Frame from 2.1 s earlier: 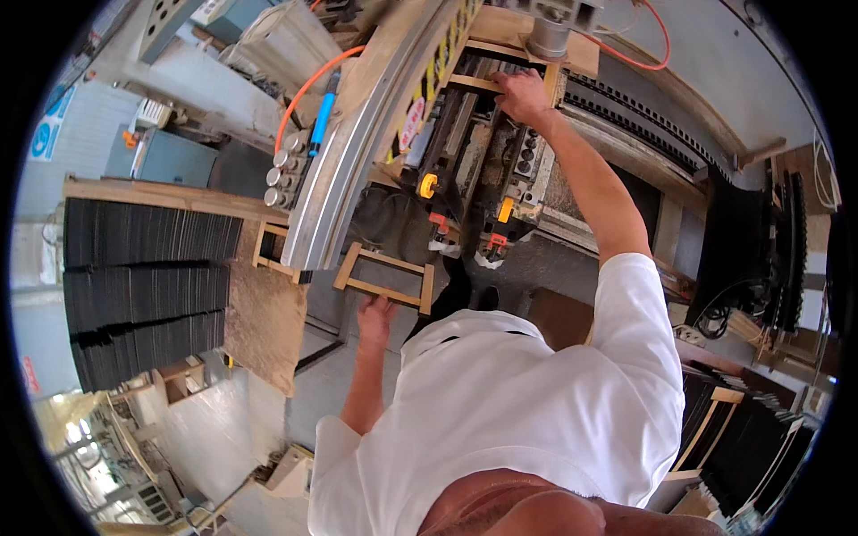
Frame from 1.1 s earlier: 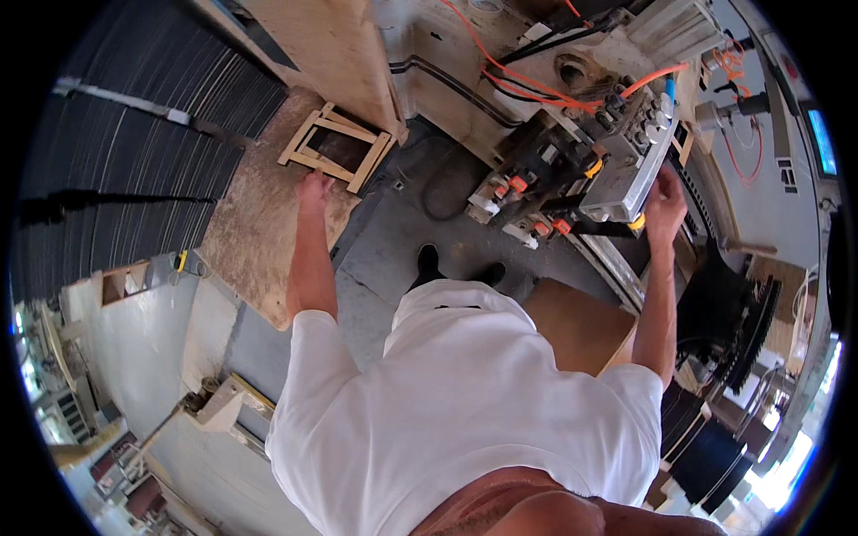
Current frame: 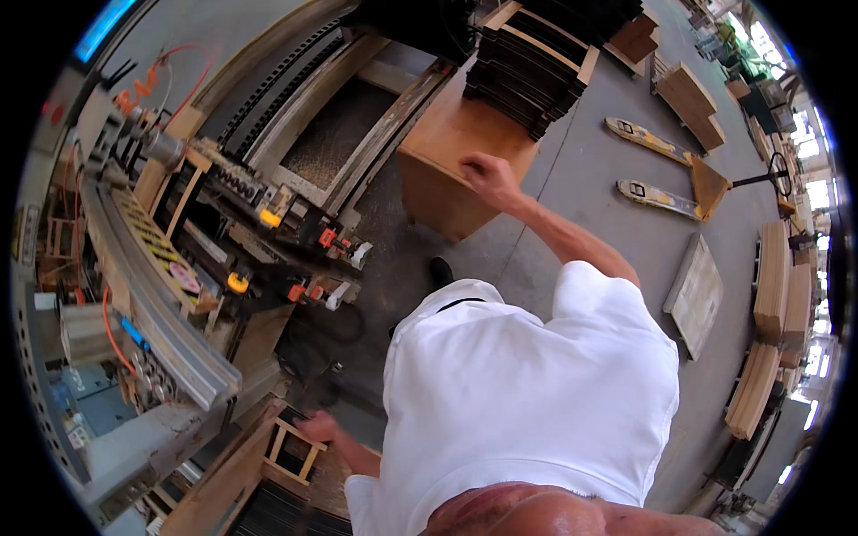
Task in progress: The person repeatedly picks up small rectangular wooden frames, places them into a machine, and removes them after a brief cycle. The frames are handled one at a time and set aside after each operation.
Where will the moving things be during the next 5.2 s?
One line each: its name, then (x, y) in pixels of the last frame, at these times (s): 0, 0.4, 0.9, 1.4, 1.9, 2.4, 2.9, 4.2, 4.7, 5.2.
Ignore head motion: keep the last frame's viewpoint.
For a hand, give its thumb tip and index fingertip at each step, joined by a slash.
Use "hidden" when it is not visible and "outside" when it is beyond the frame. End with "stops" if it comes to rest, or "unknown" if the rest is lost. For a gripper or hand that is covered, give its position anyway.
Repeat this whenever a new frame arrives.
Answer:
small wooden frame: (178, 194) (178, 194) (178, 194) (178, 194) (178, 194) (179, 196) (206, 224) (297, 352) (312, 339) (300, 321)
small wooden frame: (542, 40) (542, 40) (531, 41) (506, 82) (491, 68) (231, 124) (189, 210) (178, 204) (174, 199) (174, 198)
stack of black-edged wooden frames: (526, 74) (526, 74) (517, 69) (490, 112) (483, 99) stops
left hand: (306, 412)/(295, 418) (410, 142)/(407, 144) (436, 77)/(453, 80) (410, 122)/(424, 126) (278, 214)/(295, 205) (179, 217)/(188, 216) (231, 238)/(220, 234) (324, 379)/(316, 373) (333, 365)/(327, 361) (318, 348)/(314, 345)
right hand: (465, 168)/(464, 162) (566, 122)/(550, 123) (559, 111)/(537, 104) (549, 158)/(534, 159) (516, 104)/(515, 93) (317, 136)/(302, 130) (232, 208)/(221, 208) (201, 203)/(192, 207) (197, 203)/(187, 208) (195, 207)/(186, 210)

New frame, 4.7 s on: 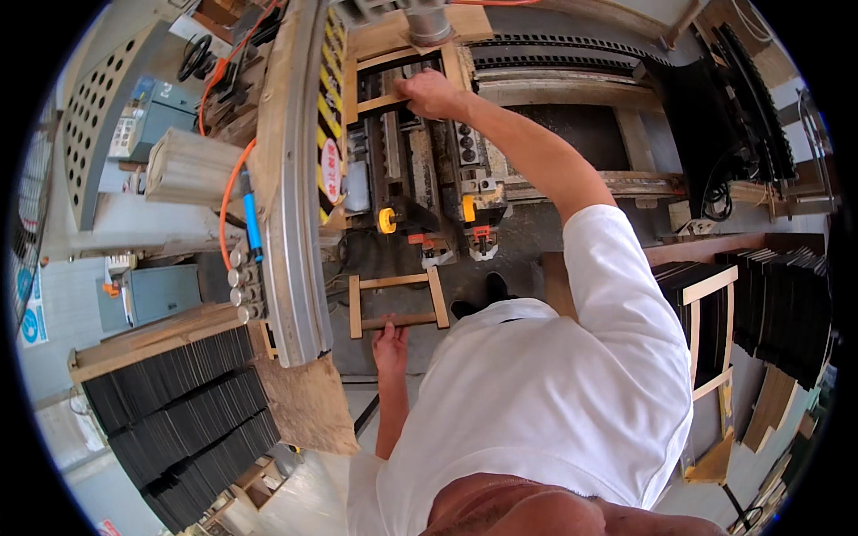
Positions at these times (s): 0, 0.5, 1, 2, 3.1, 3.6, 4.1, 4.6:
small wooden frame: (397, 301) (403, 282) (394, 306) (291, 353) (280, 341) stops
small wooden frame: (711, 332) (711, 332) (711, 332) (711, 332) (711, 332) (709, 330) (715, 312) (553, 188)
left hand: (388, 324)/(386, 314) (391, 304)/(390, 295) (391, 323)/(390, 318) (296, 371)/(295, 367) (322, 330)/(302, 328) (419, 289)/(413, 277) (410, 123)/(413, 123) (398, 99)/(402, 105)
right hand: (415, 101)/(402, 95) (410, 104)/(400, 97) (416, 99)/(400, 91) (419, 140)/(422, 132) (551, 334)/(555, 323) (686, 358)/(698, 352) (683, 366)/(695, 362) (564, 264)/(567, 253)

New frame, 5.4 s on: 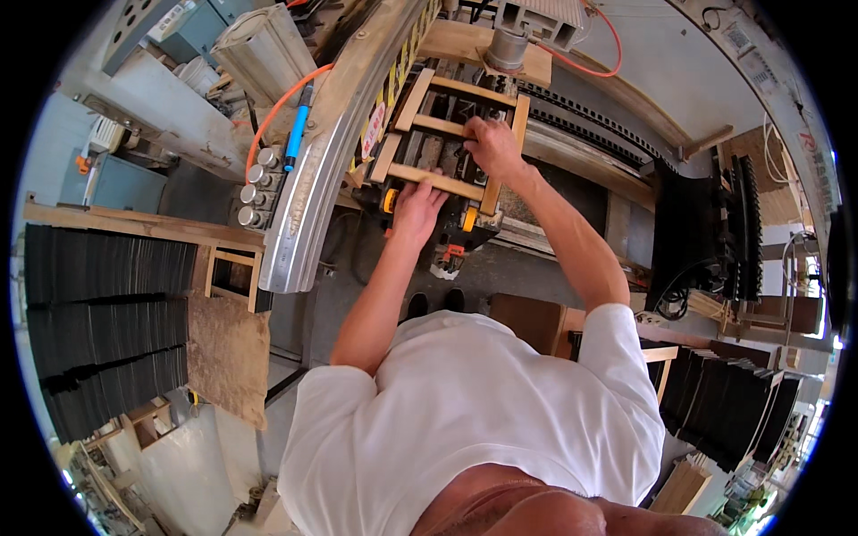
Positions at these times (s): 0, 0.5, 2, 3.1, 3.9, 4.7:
small wooden frame: (440, 158) (414, 249) (361, 285) (231, 297) (228, 278) (228, 278)
small wooden frame: (463, 111) (458, 91) (457, 85) (452, 90) (462, 89) (462, 89)
left hand: (426, 179)/(429, 168) (387, 284)/(390, 267) (350, 300)/(351, 295) (229, 315)/(232, 313) (284, 291)/(283, 287) (434, 209)/(436, 204)
right hand: (471, 144)/(471, 134) (459, 119)/(454, 111) (459, 112)/(455, 99) (452, 109)/(458, 98) (474, 288)/(481, 278) (629, 410)/(640, 405)

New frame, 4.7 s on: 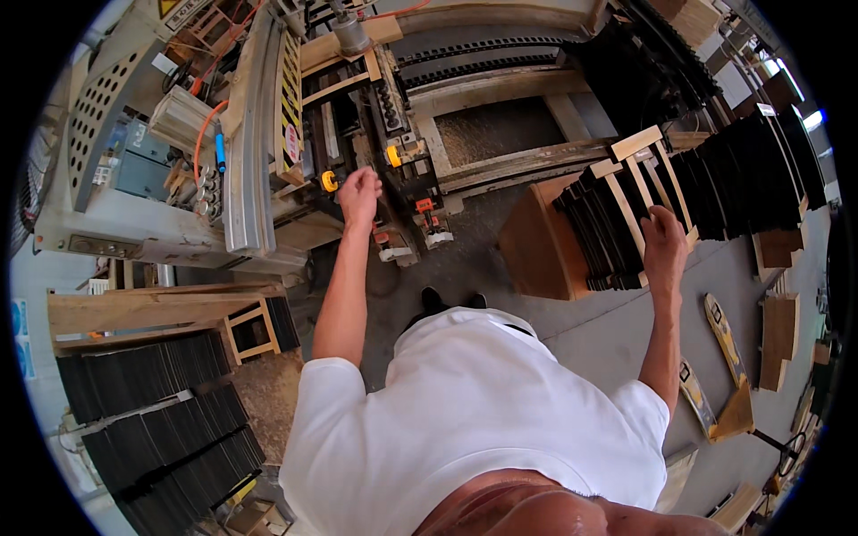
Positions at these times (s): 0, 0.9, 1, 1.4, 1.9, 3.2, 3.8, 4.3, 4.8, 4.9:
small wooden frame: (335, 75) (340, 80) (341, 86) (341, 115) (347, 139) (350, 247) (356, 261) (360, 269) (333, 305) (315, 315)
small wooden frame: (654, 185) (511, 86) (473, 77) (351, 104) (343, 85) (338, 82) stops
left hand: (369, 171)/(371, 168) (335, 91)/(340, 99) (337, 98)/(344, 106) (360, 139)/(359, 130) (356, 169)/(356, 162) (348, 283)/(351, 274) (357, 291)/(358, 286) (365, 292)/(366, 288) (339, 323)/(341, 320) (325, 336)/(326, 332)
right hand: (647, 221)/(654, 210) (513, 123)/(507, 108) (475, 113)/(467, 100) (367, 124)/(358, 116) (357, 104)/(350, 94) (347, 97)/(341, 92) (344, 98)/(337, 93) (344, 98)/(339, 92) stops

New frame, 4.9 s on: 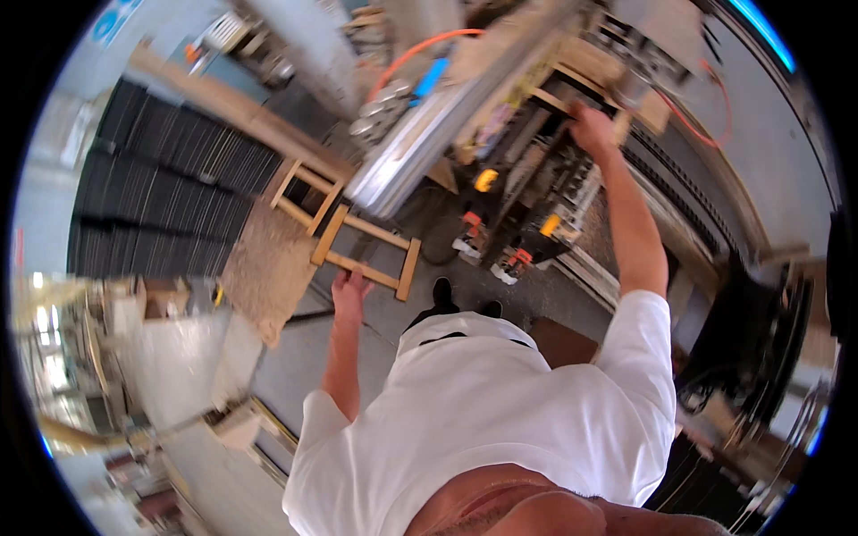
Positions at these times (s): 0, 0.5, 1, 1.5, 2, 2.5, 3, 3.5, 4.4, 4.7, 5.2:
small wooden frame: (366, 251) (292, 215) (305, 196) stops
small wooden frame: (576, 98) (566, 105) (583, 118) (583, 118) (583, 118) (583, 118) (578, 106) (553, 145) (521, 219) (501, 231) (442, 240)
small wooden frame: (644, 456) (644, 456) (644, 456) (644, 456) (639, 444) (659, 441) (666, 354) (584, 154) (568, 110) (568, 109) (581, 104)
left hand: (357, 268)/(360, 265) (283, 228)/(287, 227) (311, 210)/(303, 215) (336, 214)/(327, 206) (410, 246)/(408, 233) (534, 173)/(535, 170) (562, 98)/(555, 110) (541, 167)/(547, 162) (481, 253)/(487, 234) (461, 266)/(469, 248) (416, 264)/(423, 252)
right hand: (569, 122)/(574, 109) (557, 127)/(564, 120) (517, 258)/(524, 252) (541, 324)/(548, 317) (601, 457)/(617, 457) (620, 466)/(631, 466) (627, 401)/(639, 394) (579, 197)/(582, 186) (572, 142)/(570, 132) (571, 138)/(569, 130) (580, 133)/(583, 122)

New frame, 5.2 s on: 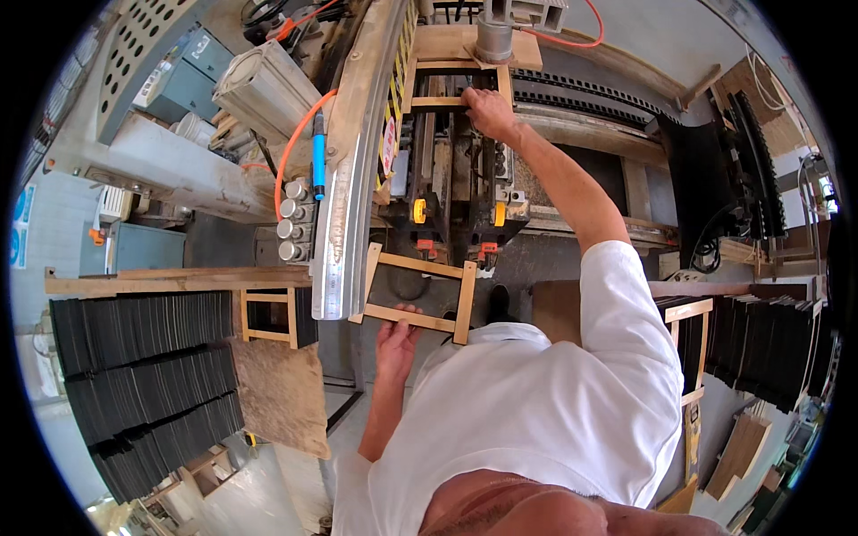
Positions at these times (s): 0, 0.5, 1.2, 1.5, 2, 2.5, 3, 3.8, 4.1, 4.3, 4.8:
small wooden frame: (414, 292) (408, 293) (414, 298) (404, 310) (325, 341) (266, 320) stops
small wooden frame: (688, 352) (688, 352) (688, 352) (688, 352) (688, 352) (688, 352) (688, 352) (684, 352) (685, 353) (698, 341) (652, 255)
left hand: (404, 321)/(403, 306) (399, 317)/(395, 306) (408, 318)/(408, 312) (401, 328)/(400, 324) (329, 362)/(329, 359) (262, 337)/(264, 335) (300, 323)/(284, 319) (385, 303)/(377, 294) (450, 242)/(445, 232) (461, 171)/(454, 165) (440, 92)/(444, 102)
right hand: (472, 112)/(468, 101) (468, 112)/(462, 103) (465, 112)/(460, 103) (468, 110)/(460, 101) (471, 104)/(466, 92) (460, 162)/(463, 151) (492, 247)/(495, 240) (660, 353)/(672, 344) (668, 368)/(675, 360) (677, 368)/(685, 359) (640, 312)/(646, 298)

